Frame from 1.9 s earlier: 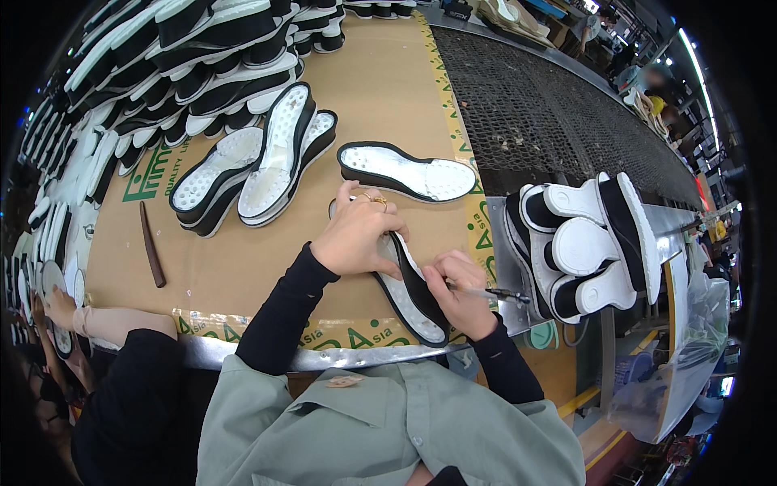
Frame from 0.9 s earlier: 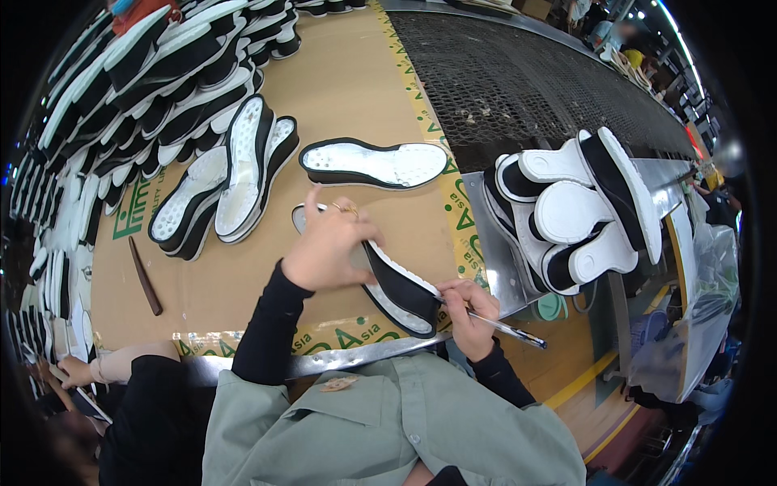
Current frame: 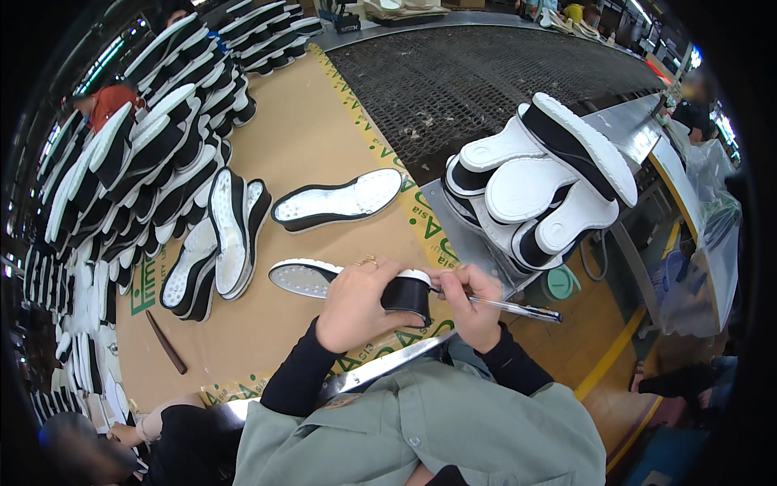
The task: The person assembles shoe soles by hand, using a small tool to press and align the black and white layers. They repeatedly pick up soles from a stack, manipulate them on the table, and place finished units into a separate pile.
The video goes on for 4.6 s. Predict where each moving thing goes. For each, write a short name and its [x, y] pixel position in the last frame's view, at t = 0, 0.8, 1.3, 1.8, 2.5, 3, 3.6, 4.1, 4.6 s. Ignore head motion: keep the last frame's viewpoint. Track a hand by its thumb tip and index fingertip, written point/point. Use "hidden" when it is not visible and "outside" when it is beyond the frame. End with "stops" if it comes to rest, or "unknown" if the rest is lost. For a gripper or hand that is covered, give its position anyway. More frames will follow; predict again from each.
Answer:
clear pen with black grip: [500, 305] [530, 273] [517, 253] [503, 230] [519, 216] [504, 236] [506, 274] [502, 255] [480, 276]
black and white wedge sole: [352, 287] [389, 262] [385, 257] [383, 256] [367, 267] [377, 274] [380, 274] [371, 272] [358, 265]
left hand: [419, 324]/[406, 274] [411, 290]/[381, 222] [405, 277]/[373, 221] [401, 272]/[368, 222] [374, 281]/[352, 210] [398, 312]/[366, 232] [400, 312]/[366, 232] [390, 306]/[359, 227] [368, 297]/[343, 217]
right hand: [442, 278]/[444, 285] [424, 229]/[431, 233] [398, 215]/[409, 217] [385, 200]/[399, 213] [428, 190]/[423, 192] [372, 242]/[383, 238] [357, 250]/[377, 247] [370, 233]/[389, 239] [357, 231]/[378, 238]

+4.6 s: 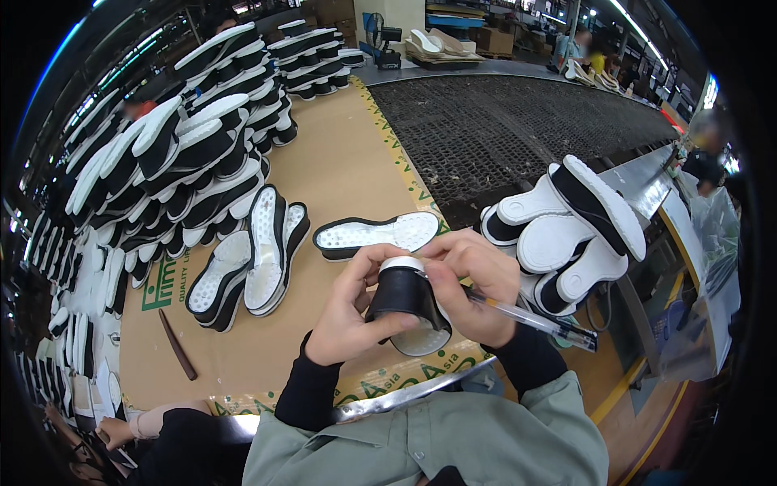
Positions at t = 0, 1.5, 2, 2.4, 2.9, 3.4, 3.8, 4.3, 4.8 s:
clear pen with black grip: [522, 315] [485, 315] [494, 322] [493, 332] [507, 323] [504, 324] [494, 323] [493, 320] [505, 317]
black and white wedge sole: [407, 299] [388, 286] [388, 286] [387, 283] [380, 282] [371, 230] [382, 236] [365, 240] [364, 236]
black and white wedge sole: [376, 233] [376, 233] [376, 233] [376, 233] [376, 233] [376, 233] [376, 233] [378, 249] [364, 251]
left hand: [421, 328]/[402, 254] [366, 270]/[365, 228] [363, 265]/[365, 227] [359, 256]/[358, 221] [355, 247]/[351, 219] [322, 207]/[315, 205] [378, 216]/[362, 181] [411, 267]/[423, 217] [415, 250]/[415, 238]
right hand: [423, 269]/[439, 276] [420, 280]/[430, 289] [436, 298]/[445, 305] [439, 302]/[448, 310] [456, 303]/[463, 314] [468, 301]/[464, 309] [460, 303]/[454, 309] [458, 300]/[453, 308] [473, 298]/[470, 310]

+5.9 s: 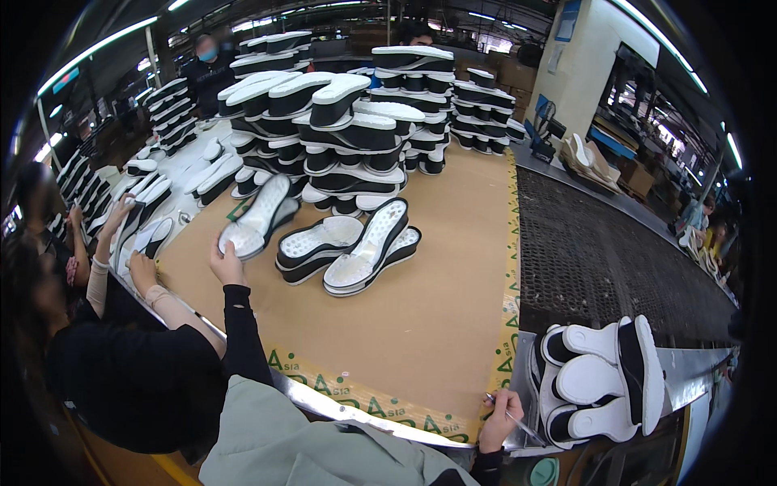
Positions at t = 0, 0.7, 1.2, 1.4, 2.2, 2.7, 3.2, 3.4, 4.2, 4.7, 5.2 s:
clear pen with black grip: [515, 419] [504, 422] [628, 459] [625, 446] [582, 436] [519, 404] [496, 391] [502, 392] [480, 374] [475, 367] [475, 368]
black and white wedge sole: [256, 216] [279, 233] stops
black and white wedge sole: [270, 222] [284, 243] [285, 236] stops
black and white wedge sole: [641, 373] [641, 373] [644, 379] [639, 374] [528, 378] [446, 355] [435, 356] [438, 351] [409, 328] [398, 319] [400, 321]
left hand: [229, 241]/[218, 231] [322, 210]/[307, 186] [458, 282]/[463, 253] [455, 287]/[460, 259] [476, 355]/[493, 317] [433, 332]/[441, 308] [405, 334]/[409, 310] [406, 333]/[409, 307] [379, 313]/[390, 291] [370, 299]/[378, 276] [377, 298]/[380, 281]
right hand: [502, 391]/[494, 399] [489, 389]/[480, 394] [639, 433]/[659, 427] [638, 424]/[655, 415] [570, 371]/[583, 364] [503, 358]/[508, 347] [476, 360]/[475, 360] [479, 358]/[478, 358] [465, 344]/[463, 343] stops

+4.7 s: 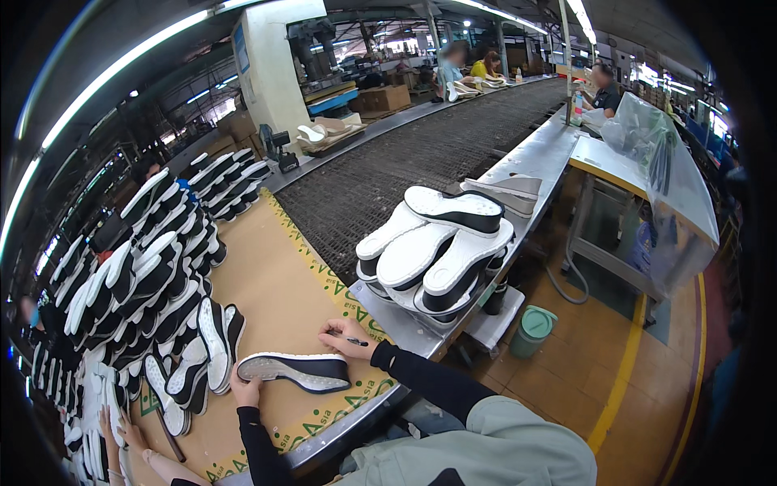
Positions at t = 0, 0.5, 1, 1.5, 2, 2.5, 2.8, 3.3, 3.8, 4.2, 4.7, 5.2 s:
clear pen with black grip: [350, 340] [351, 340] [347, 348] [353, 347] [361, 321] [356, 328] [361, 323] [378, 349] [377, 355] [372, 363] [373, 373] [383, 375]
black and white wedge sole: [295, 371] [297, 370] [294, 372] [300, 375] [311, 369] [309, 375] [299, 376] stops
left hand: [257, 377]/[245, 359] [258, 372]/[248, 360] [252, 377]/[246, 371] [253, 377]/[241, 366] [312, 374]/[276, 335] [309, 381]/[288, 352] [328, 393]/[308, 361] [341, 391]/[318, 360] stops
right hand: [321, 336]/[322, 338] [324, 338]/[325, 337] [319, 343]/[321, 341] [326, 340]/[322, 337] [332, 334]/[330, 331] [330, 347]/[327, 346] [332, 342]/[329, 338] [339, 350]/[345, 358] [335, 356]/[344, 361] [329, 358]/[341, 364] [328, 361]/[339, 367] [338, 366]/[349, 370]

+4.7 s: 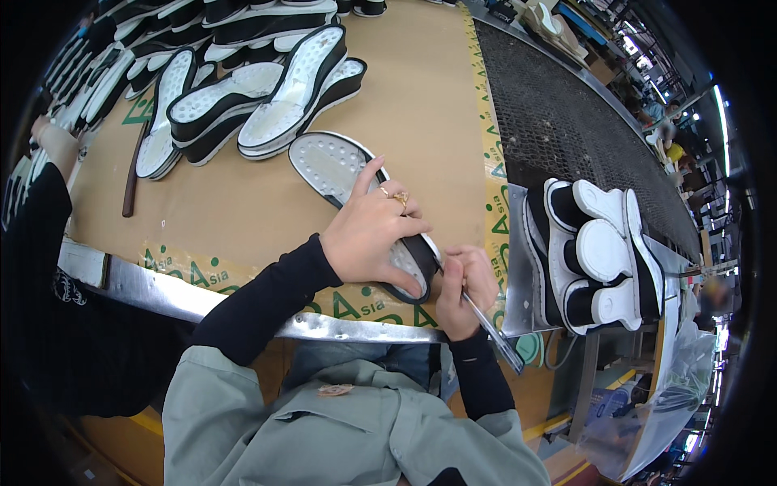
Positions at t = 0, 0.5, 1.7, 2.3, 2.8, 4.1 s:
clear pen with black grip: [486, 324] [485, 331] [457, 340] [454, 339] [454, 334] [635, 342]
black and white wedge sole: [368, 215] [367, 217] [371, 218] [371, 217] [372, 215] [489, 270]
left hand: [416, 295]/[421, 230] [412, 296]/[420, 233] [400, 294]/[413, 230] [396, 291]/[412, 228] [393, 290]/[412, 226] [491, 321]/[525, 215]
right hand: [447, 254]/[449, 271] [447, 267]/[450, 282] [428, 299]/[437, 286] [428, 295]/[435, 284] [428, 293]/[434, 284] [573, 309]/[590, 277]

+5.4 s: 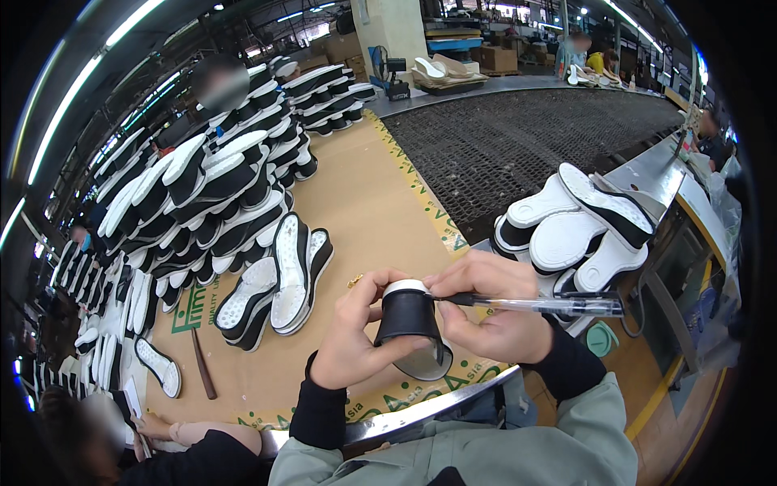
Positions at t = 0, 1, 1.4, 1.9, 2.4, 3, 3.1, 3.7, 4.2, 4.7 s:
clear pen with black grip: [532, 304] [485, 320] [481, 328] [479, 327] [475, 325] [468, 342] [472, 344] [486, 340] [487, 333] [497, 355]
black and white wedge sole: [410, 323] [393, 312] [395, 310] [393, 309] stops
left hand: [431, 341]/[406, 281] [391, 317]/[382, 259] [396, 309]/[383, 257] [395, 307]/[381, 257] [392, 307]/[379, 259] [377, 301]/[370, 258] [377, 301]/[371, 258] [378, 300]/[373, 256] [379, 298]/[372, 254] [371, 284]/[367, 251]
right hand: [450, 309]/[443, 293] [420, 296]/[420, 286] [421, 295]/[421, 286] [418, 297]/[420, 287] [415, 295]/[418, 283] [416, 316]/[419, 306] [417, 318]/[419, 307] [434, 333]/[430, 323] [434, 328]/[431, 322] [452, 349]/[451, 341]

